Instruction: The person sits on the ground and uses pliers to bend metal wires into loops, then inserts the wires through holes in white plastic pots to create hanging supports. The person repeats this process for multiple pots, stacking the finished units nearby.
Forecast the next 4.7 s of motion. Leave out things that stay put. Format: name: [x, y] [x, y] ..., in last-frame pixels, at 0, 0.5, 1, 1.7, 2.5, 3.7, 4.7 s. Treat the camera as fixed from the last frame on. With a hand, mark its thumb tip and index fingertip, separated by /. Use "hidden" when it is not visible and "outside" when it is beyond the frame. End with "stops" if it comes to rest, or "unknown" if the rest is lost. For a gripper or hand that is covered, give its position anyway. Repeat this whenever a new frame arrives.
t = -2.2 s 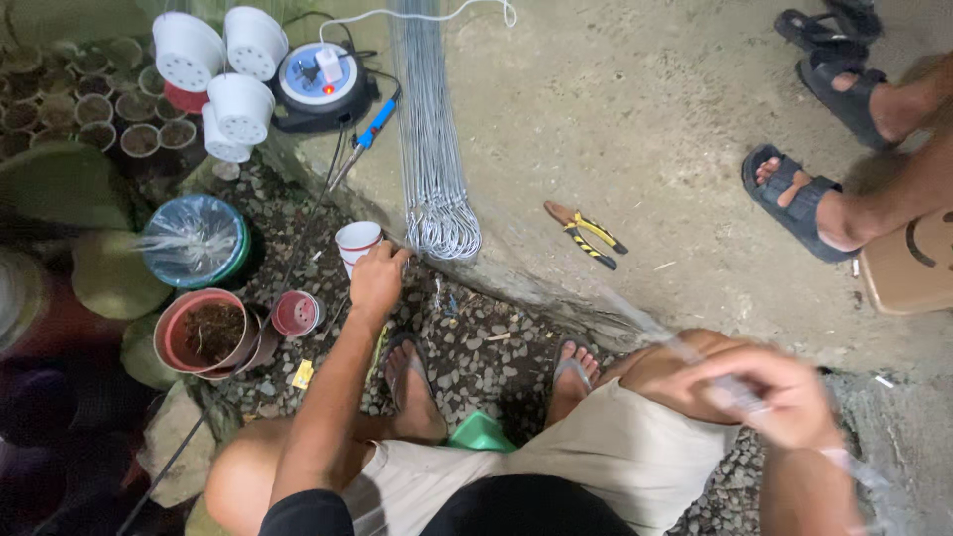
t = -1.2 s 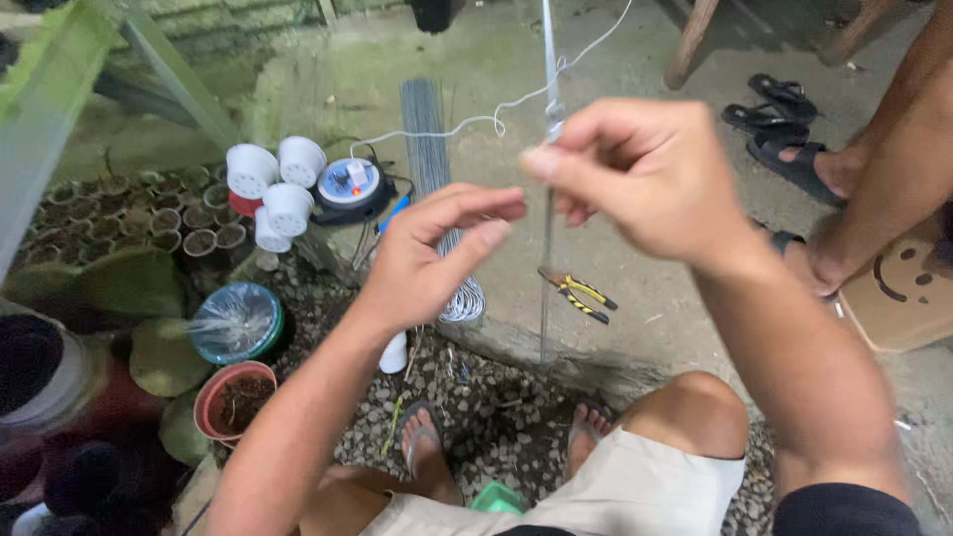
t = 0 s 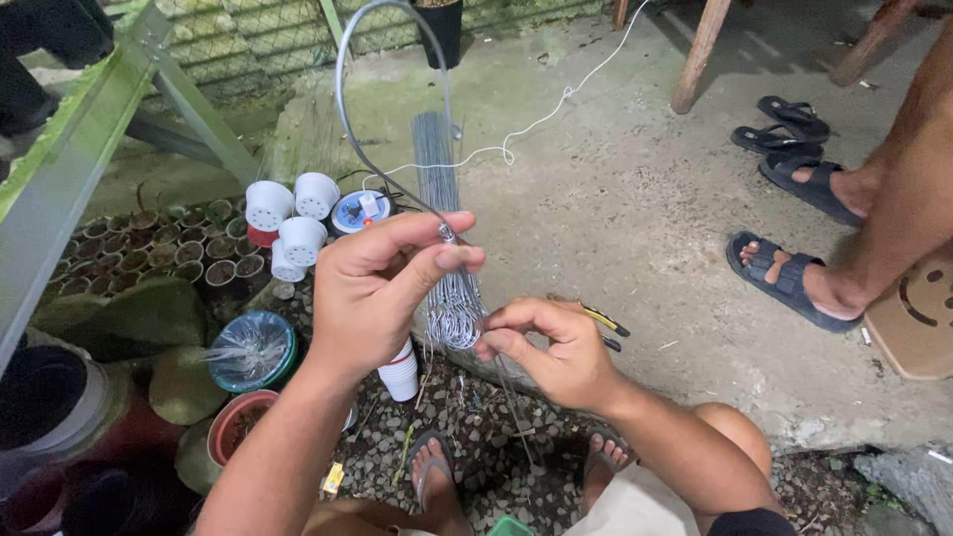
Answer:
three-strand metal wire hanger with hook: [468, 298] [448, 300] [434, 307] [430, 311] [421, 313] [434, 318] [428, 308]
left hand: [447, 253]/[452, 227] [442, 267]/[439, 225] [426, 269]/[429, 249] [425, 271]/[415, 244] [424, 277]/[427, 258] [433, 278]/[436, 242] [423, 248]/[427, 231]
right hand: [495, 337]/[490, 330] [468, 338]/[472, 331] [464, 337]/[464, 328] [454, 338]/[470, 322] [446, 343]/[447, 328] [461, 357]/[462, 344] [465, 386]/[463, 380]

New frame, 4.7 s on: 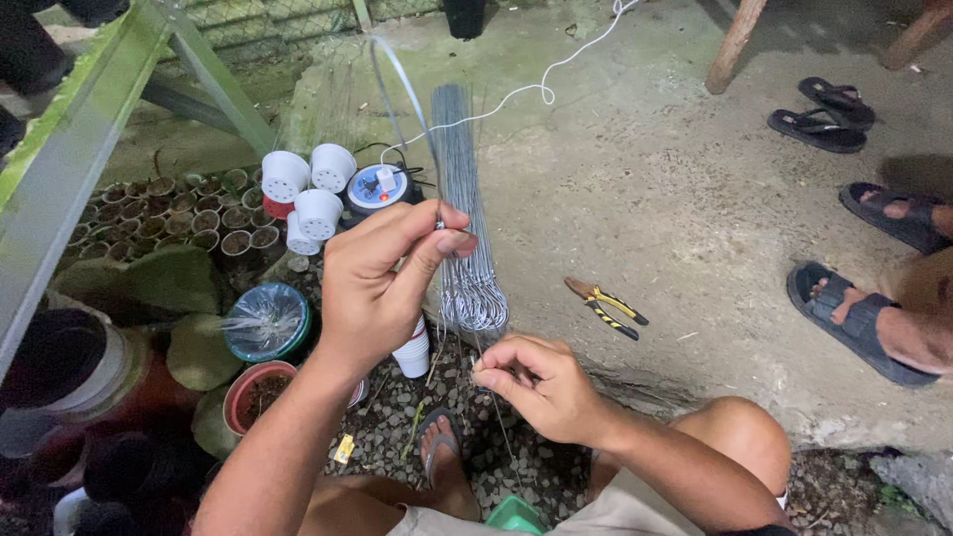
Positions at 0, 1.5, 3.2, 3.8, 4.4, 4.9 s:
three-strand metal wire hanger with hook: [454, 298] [566, 264] [565, 235] [531, 293] [551, 268] [570, 277]
yellow and black pliers: [603, 304] [603, 304] [603, 304] [603, 304] [598, 307] [653, 325]
left hand: [452, 235]/[457, 217] [522, 390]/[526, 391] [470, 398]/[455, 382] [455, 362]/[426, 336] [508, 393]/[515, 386] [544, 397]/[550, 390]
right hand: [485, 377]/[484, 370] [564, 243]/[561, 246] [686, 466]/[688, 430] [586, 335]/[607, 315] [594, 325]/[613, 299] [635, 338]/[648, 349]

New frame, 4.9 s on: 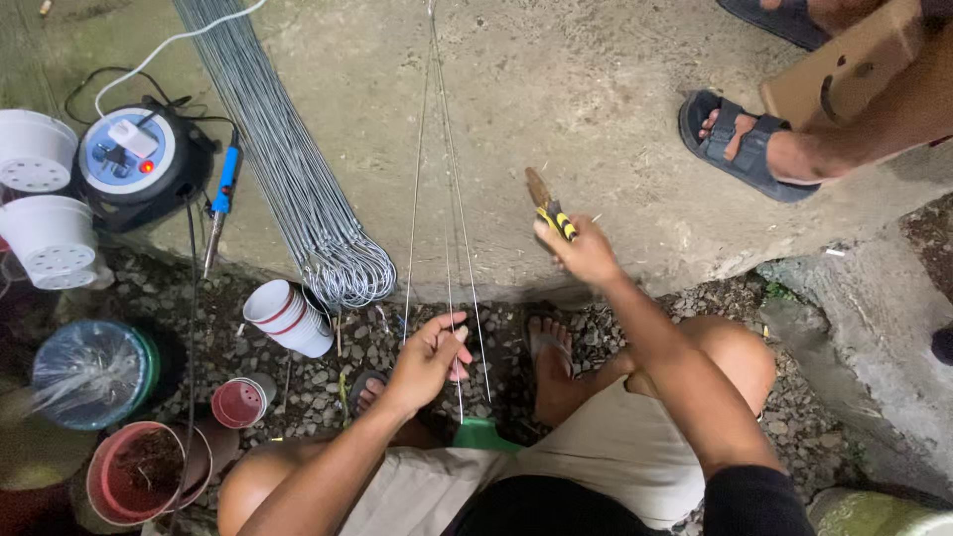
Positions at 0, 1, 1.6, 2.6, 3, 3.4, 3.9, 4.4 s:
three-strand metal wire hanger with hook: [445, 201] [479, 231] [475, 264] [472, 266] [471, 263] [471, 262] [472, 265] [477, 270]
yellow and black pliers: [554, 213] [555, 276] [569, 386] [553, 390] [550, 386] [551, 386] [555, 394] [552, 383]
left hand: [462, 335]/[467, 319] [488, 318]/[492, 301] [484, 367]/[497, 360] [487, 381]/[499, 375] [486, 382]/[498, 374] [489, 379]/[500, 372] [491, 371]/[503, 381] [497, 383]/[510, 392]
right hand: [539, 231]/[554, 234] [549, 296]/[554, 290] [598, 412]/[581, 402] [581, 417]/[568, 406] [577, 412]/[564, 403] [575, 410]/[569, 397] [587, 406]/[559, 382] [572, 376]/[564, 351]

